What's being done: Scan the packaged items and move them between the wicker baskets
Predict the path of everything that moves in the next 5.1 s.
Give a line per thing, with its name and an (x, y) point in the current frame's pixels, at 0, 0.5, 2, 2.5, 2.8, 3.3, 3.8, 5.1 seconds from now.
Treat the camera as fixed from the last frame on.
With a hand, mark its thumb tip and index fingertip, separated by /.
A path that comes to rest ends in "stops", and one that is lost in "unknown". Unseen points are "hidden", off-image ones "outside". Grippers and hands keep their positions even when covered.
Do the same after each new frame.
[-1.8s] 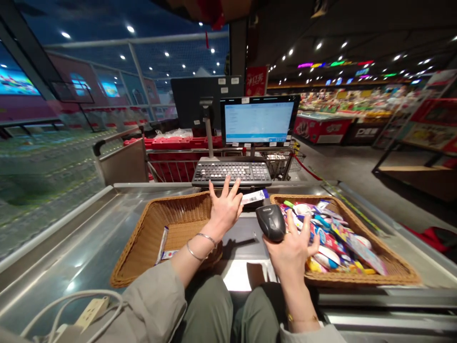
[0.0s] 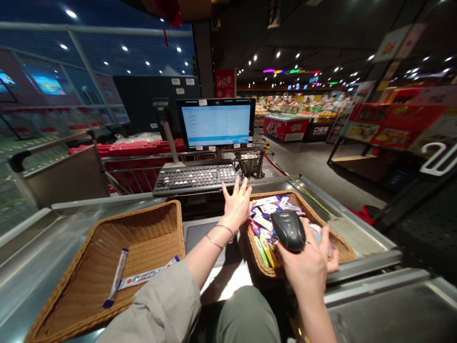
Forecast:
black handheld barcode scanner: (288, 231) (251, 227) (201, 235) stops
long white and purple packet: (164, 268) (164, 268) (164, 268) (155, 283) (157, 265) (162, 256) (162, 253) (161, 260)
left hand: (253, 200)/(253, 189) (220, 214)/(218, 199) (165, 262)/(165, 253) (175, 270)/(177, 259) (171, 258)/(171, 257) (165, 250)/(166, 245) (166, 255)/(166, 251) (154, 258)/(162, 254)
right hand: (281, 235)/(299, 221) (244, 234)/(258, 219) (201, 246)/(202, 236) (203, 246)/(204, 237) stops

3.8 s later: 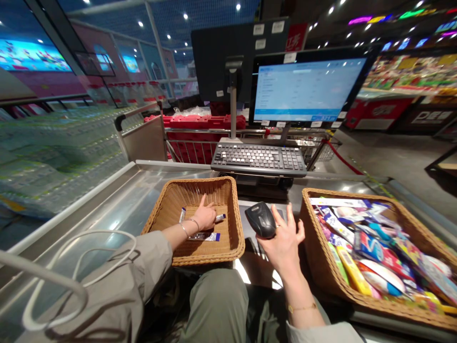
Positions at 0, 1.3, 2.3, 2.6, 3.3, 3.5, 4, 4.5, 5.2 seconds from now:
long white and purple packet: (214, 220) (212, 226) (215, 199) (218, 193) (242, 190) (246, 192) (250, 193) stops
left hand: (216, 222)/(215, 219) (205, 222)/(211, 220) (205, 205)/(210, 197) (205, 200)/(212, 193) (229, 197)/(235, 189) (234, 198)/(239, 189) (238, 199)/(242, 191) stops

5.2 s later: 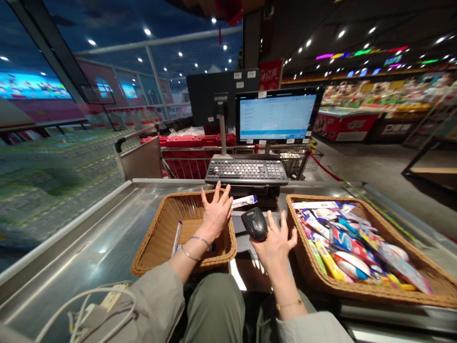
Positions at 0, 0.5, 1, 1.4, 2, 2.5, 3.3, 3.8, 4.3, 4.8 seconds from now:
black handheld barcode scanner: (255, 224) (268, 222) (299, 224) (331, 232) (373, 241) (372, 242) (303, 220) (265, 213) (255, 219) (254, 221)
long white and purple packet: (242, 202) (252, 199) (277, 197) (305, 205) (337, 207) (335, 215) stops
left hand: (231, 207)/(235, 200) (241, 205)/(245, 198) (267, 204)/(269, 195) (298, 207)/(301, 199) (323, 206)/(327, 203) (323, 210)/(321, 194) (270, 213)/(270, 196) (230, 211)/(229, 205) (210, 222)/(210, 214) (205, 250)/(209, 242)
right hand: (254, 233)/(256, 226) (267, 231)/(271, 224) (294, 232)/(301, 223) (322, 235)/(342, 226) (363, 243)/(390, 236) (362, 246)/(388, 237) (295, 226)/(310, 213) (262, 223)/(265, 216) (253, 228)/(256, 220) (253, 229)/(255, 221)

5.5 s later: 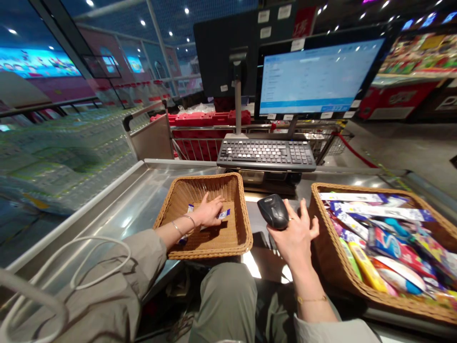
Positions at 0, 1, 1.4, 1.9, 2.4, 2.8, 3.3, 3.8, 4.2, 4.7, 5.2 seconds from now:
long white and purple packet: (216, 215) (211, 215) (217, 218) (220, 220) (222, 207) (219, 190) (237, 183) (257, 187) (261, 187) stops
left hand: (220, 222)/(223, 213) (222, 207)/(220, 209) (219, 221)/(217, 213) (214, 228)/(215, 218) (212, 207)/(215, 205) (207, 192)/(214, 190) (227, 187)/(230, 182) (245, 189)/(247, 184) (248, 189)/(251, 185) stops

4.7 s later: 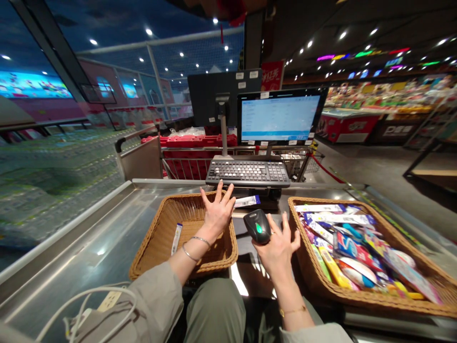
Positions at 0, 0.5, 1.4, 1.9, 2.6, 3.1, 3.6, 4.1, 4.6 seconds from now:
black handheld barcode scanner: (257, 227) (259, 226) (367, 239) (439, 268) (356, 235) (264, 215) (237, 216) (242, 217) (244, 217)
long white and purple packet: (244, 202) (246, 201) (320, 220) (371, 251) (330, 243) stops
long white and purple packet: (176, 239) (176, 239) (176, 239) (176, 239) (176, 239) (176, 239) (176, 239) (173, 250) (197, 222)
left hand: (236, 205)/(237, 201) (236, 204)/(238, 200) (305, 213)/(305, 208) (348, 245)/(347, 243) (289, 226)/(294, 212) (214, 212)/(218, 204) (184, 225)/(190, 227) (188, 242)/(192, 246) (198, 223)/(201, 226)
right hand: (256, 236)/(258, 225) (258, 234)/(260, 226) (350, 241)/(373, 236) (407, 266)/(428, 269) (341, 239)/(363, 231) (262, 225)/(265, 216) (236, 224)/(239, 215) (239, 225)/(242, 220) (242, 225)/(244, 218)

